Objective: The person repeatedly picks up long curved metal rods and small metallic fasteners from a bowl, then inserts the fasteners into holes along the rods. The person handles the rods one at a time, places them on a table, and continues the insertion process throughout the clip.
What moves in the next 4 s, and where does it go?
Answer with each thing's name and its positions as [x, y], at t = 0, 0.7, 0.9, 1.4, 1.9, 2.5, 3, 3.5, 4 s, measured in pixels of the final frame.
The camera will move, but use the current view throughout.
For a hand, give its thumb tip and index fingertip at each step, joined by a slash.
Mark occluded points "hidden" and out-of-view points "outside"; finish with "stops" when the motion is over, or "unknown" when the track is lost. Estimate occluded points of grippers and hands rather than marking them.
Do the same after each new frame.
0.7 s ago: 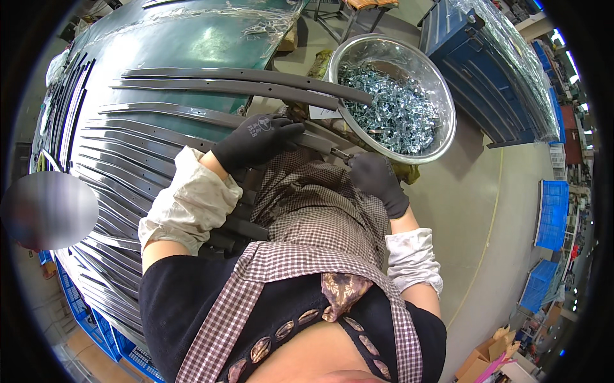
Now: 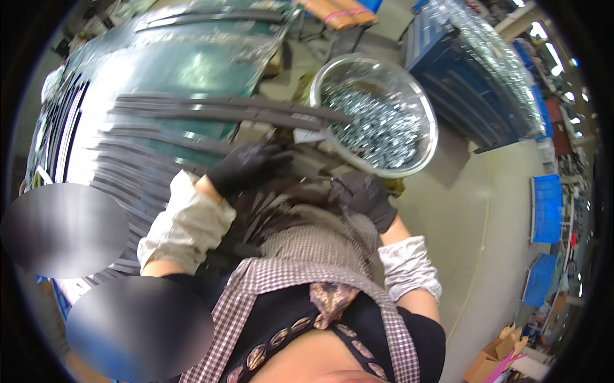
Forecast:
long curved dark metal rod: [206, 146] [163, 160] stops
long curved dark metal rod: [219, 113] [219, 113] [201, 115] [213, 124] [206, 128] [201, 133] stops
small metal fastener: hidden hidden hidden [382, 148] [359, 176] [318, 194] [306, 197] [329, 205] [326, 205]
left hand: [277, 172]/[288, 157] [240, 187]/[248, 172] [260, 124]/[265, 100] [259, 145]/[265, 129] [257, 148]/[261, 129] [304, 209]/[305, 194] [305, 205]/[306, 200] [313, 219]/[319, 210] [312, 217]/[314, 210]
right hand: [334, 183]/[340, 179] [372, 149]/[377, 145] [373, 143]/[377, 146] [388, 145]/[379, 145] [372, 169]/[357, 173] [316, 209]/[309, 194] [312, 209]/[315, 191] [327, 210]/[327, 185] [328, 217]/[324, 194]

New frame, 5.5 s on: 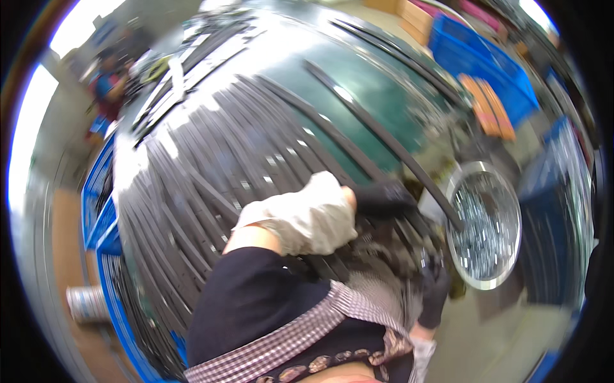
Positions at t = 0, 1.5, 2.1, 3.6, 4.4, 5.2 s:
long curved dark metal rod: [345, 146] [364, 168] [366, 169] [342, 152] stops
long curved dark metal rod: [389, 142] [389, 142] [389, 142] [386, 149] [360, 153] [361, 167]
small metal fastener: [425, 259] [421, 244] [415, 244] hidden hidden hidden
small metal fastener: hidden hidden hidden hidden [479, 231] [437, 259]
left hand: [401, 213]/[415, 207] [391, 218]/[407, 209] [389, 220]/[405, 212] [406, 187]/[426, 174] [394, 184]/[408, 177] [385, 190]/[399, 183]
right hand: [422, 268]/[428, 256] [422, 257]/[423, 253] [414, 252]/[418, 251] [454, 240]/[457, 235] [471, 233]/[471, 232] [448, 258]/[446, 251]

